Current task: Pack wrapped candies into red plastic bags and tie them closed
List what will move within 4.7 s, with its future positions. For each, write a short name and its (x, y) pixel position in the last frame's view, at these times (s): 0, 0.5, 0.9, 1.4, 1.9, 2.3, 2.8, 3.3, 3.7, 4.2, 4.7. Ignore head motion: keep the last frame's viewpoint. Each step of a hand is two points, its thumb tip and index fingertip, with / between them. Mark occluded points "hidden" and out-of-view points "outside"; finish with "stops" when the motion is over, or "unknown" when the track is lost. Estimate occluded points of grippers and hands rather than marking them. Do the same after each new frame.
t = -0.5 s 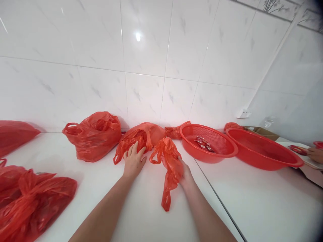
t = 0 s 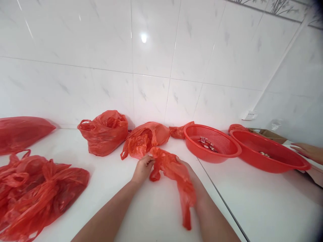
red plastic bag with loop handles: (177, 175) (170, 179) (157, 159) (154, 154) (161, 154) (160, 160) (161, 164) (163, 165) (164, 170) (165, 173) (165, 175)
left hand: (153, 161)/(155, 162) (164, 171)/(169, 166) (153, 159)/(153, 159) (141, 152)/(144, 151) (147, 160)/(146, 150) (142, 153)/(138, 160) (144, 154)/(141, 157) (139, 154)/(133, 142) (156, 173)/(158, 164) (150, 182)/(155, 165) (164, 185)/(165, 170)

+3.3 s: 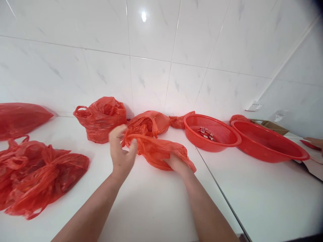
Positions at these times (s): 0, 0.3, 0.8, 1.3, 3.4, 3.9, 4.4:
red plastic bag with loop handles: (160, 153) (162, 158) (163, 161) (163, 162) (155, 150) (157, 153) (158, 152)
handful of red wrapped candies: (204, 132) (204, 132) (204, 132) (204, 132) (235, 174) (227, 161) (219, 145)
left hand: (136, 141)/(130, 129) (155, 160)/(156, 151) (148, 168)/(153, 152) (162, 171)/(164, 157) (162, 169)/(164, 162) (162, 172)/(164, 169) (157, 169)/(162, 171)
right hand: (164, 156)/(167, 154) (164, 160)/(165, 163) (173, 146)/(172, 152) (169, 150)/(168, 149) (231, 168)/(238, 174) unknown

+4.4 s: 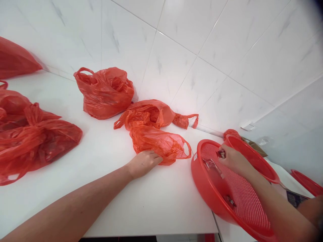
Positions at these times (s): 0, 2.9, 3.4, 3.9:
handful of red wrapped candies: (221, 154) (152, 150) stops
handful of red and white wrapped candies: (211, 166) hidden (221, 152) (156, 141)

